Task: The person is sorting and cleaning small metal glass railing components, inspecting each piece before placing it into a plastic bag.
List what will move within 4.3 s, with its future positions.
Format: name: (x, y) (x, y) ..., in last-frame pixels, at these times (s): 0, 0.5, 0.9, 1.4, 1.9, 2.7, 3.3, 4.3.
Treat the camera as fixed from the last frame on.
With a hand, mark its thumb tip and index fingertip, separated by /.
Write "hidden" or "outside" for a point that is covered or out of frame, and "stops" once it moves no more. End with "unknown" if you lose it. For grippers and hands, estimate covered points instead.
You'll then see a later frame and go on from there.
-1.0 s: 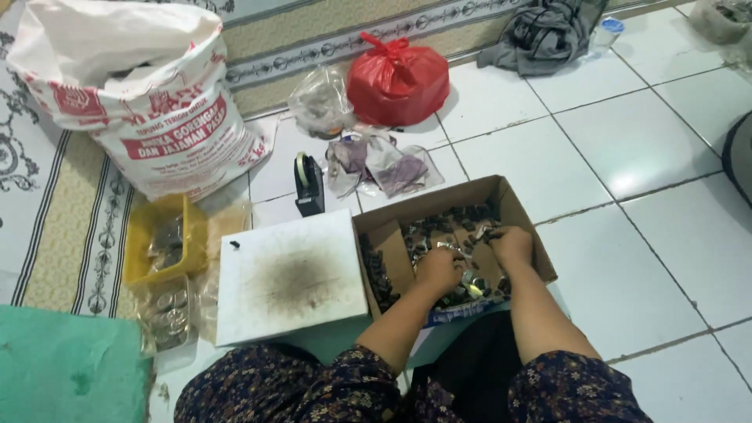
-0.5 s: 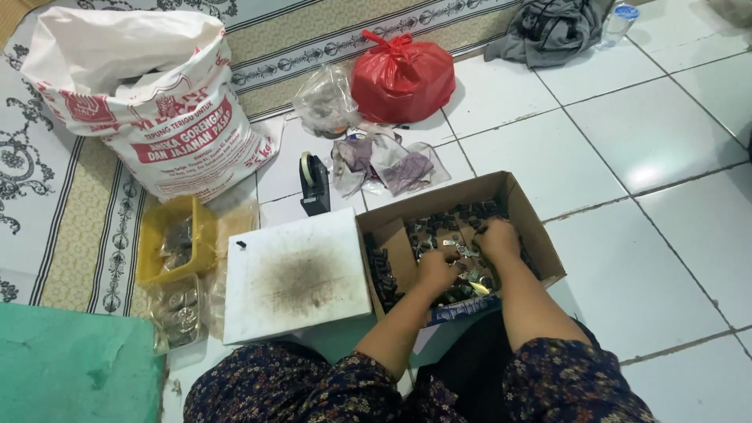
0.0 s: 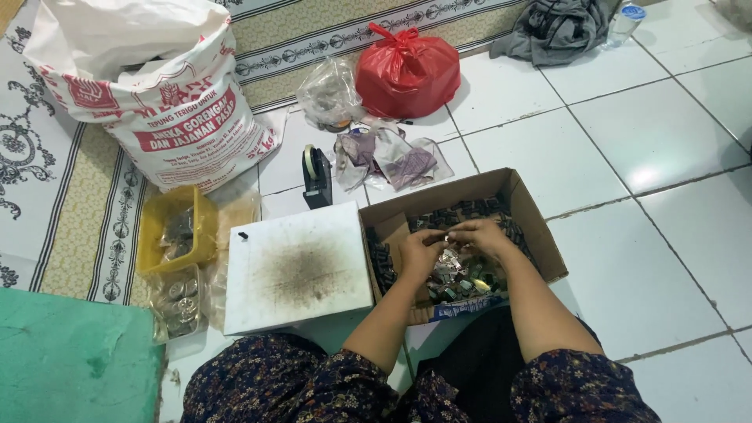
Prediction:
stack of small dark metal clips: (437, 239) (421, 237) (415, 233) (407, 234) (407, 241) (405, 237) (400, 244) (391, 258)
left hand: (445, 244)/(443, 232) (433, 237)/(426, 238) (425, 235)/(420, 232) (411, 236)/(408, 235) (410, 240)/(406, 238) (412, 240)/(409, 237) (408, 244)/(404, 239) (394, 258)/(392, 252)
right hand: (450, 237)/(450, 230) (461, 234)/(462, 230) (468, 230)/(465, 226) (431, 247)/(427, 243) (425, 256)/(429, 249) (424, 240)/(424, 237) (429, 236)/(432, 232) (403, 254)/(403, 250)

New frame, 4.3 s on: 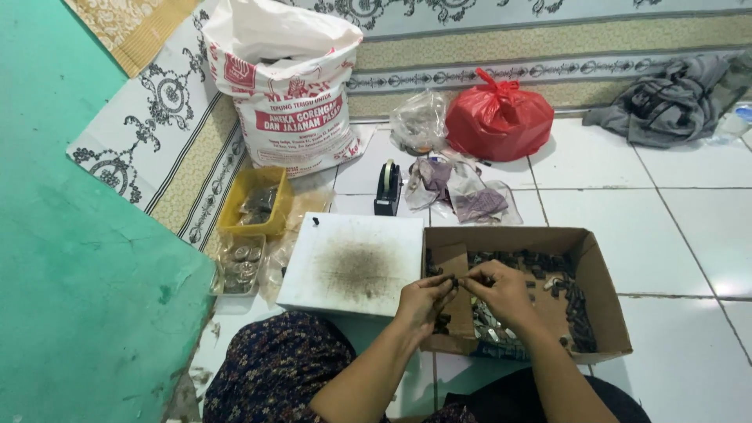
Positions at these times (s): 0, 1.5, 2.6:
stack of small dark metal clips: (450, 281) (444, 287) (307, 254)
left hand: (453, 282)/(450, 277) (449, 287)/(446, 280) (314, 260)/(312, 248)
right hand: (465, 280)/(465, 277) (452, 292)/(454, 284) (320, 253)/(320, 250)

